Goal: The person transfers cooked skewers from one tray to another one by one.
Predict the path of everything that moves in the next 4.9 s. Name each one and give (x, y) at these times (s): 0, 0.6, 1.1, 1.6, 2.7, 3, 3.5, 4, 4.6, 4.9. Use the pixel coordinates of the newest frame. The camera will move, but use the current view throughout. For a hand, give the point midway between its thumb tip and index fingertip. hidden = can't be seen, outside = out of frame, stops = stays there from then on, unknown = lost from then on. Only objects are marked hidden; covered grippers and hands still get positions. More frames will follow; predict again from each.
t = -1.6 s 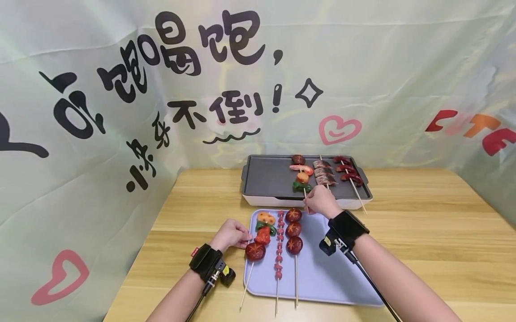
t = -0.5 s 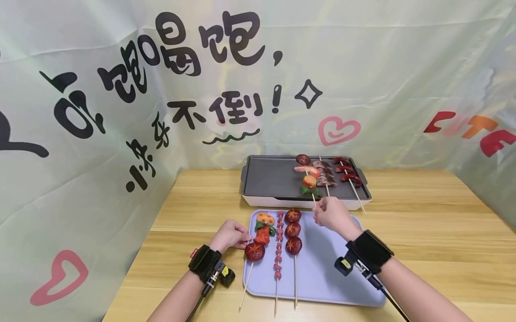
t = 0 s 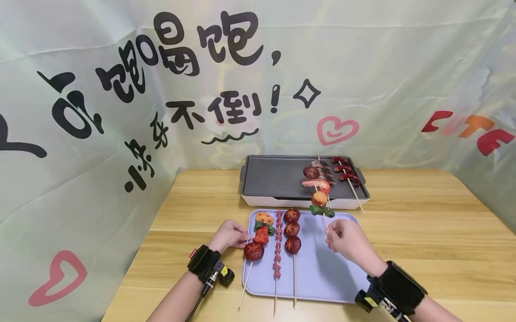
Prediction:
shrimp, mushroom and vegetable skewer: (319, 199) (318, 220) (324, 239) (321, 245) (314, 246) stops
right hand: (332, 235) (334, 262) (340, 285) (336, 291) (324, 291) (323, 290) (335, 242) (341, 204) (335, 204) (335, 206)

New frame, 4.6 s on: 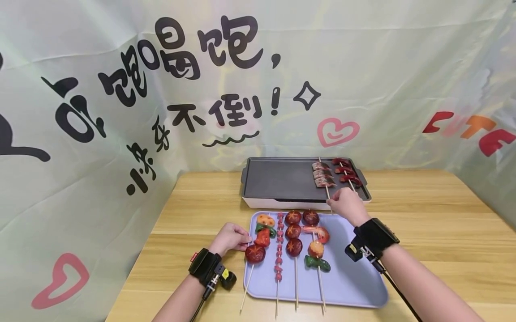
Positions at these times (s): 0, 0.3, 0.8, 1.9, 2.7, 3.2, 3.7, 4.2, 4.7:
fish chunk skewer: (324, 176) (324, 176) (324, 176) (327, 180) (339, 195) (343, 213) (349, 231) (349, 242) (342, 248)
right hand: (336, 206) (336, 208) (333, 208) (339, 209) (356, 236) (363, 261) (370, 288) (369, 300) (359, 304)

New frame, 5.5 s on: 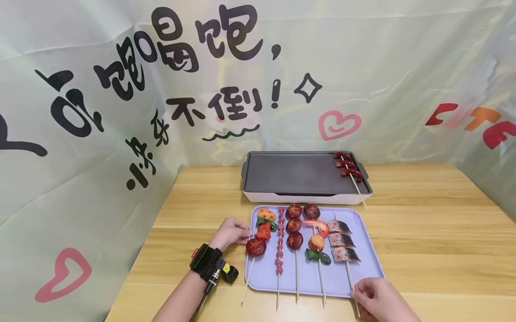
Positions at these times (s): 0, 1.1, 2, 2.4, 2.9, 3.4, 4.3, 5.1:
dark red octopus skewer: (347, 167) (347, 167) (348, 168) (348, 168) (348, 168) (353, 164) (359, 192) (358, 232)
right hand: (358, 300) (368, 198) (367, 203) (367, 204) (364, 202) (369, 200) (383, 248) (381, 295)

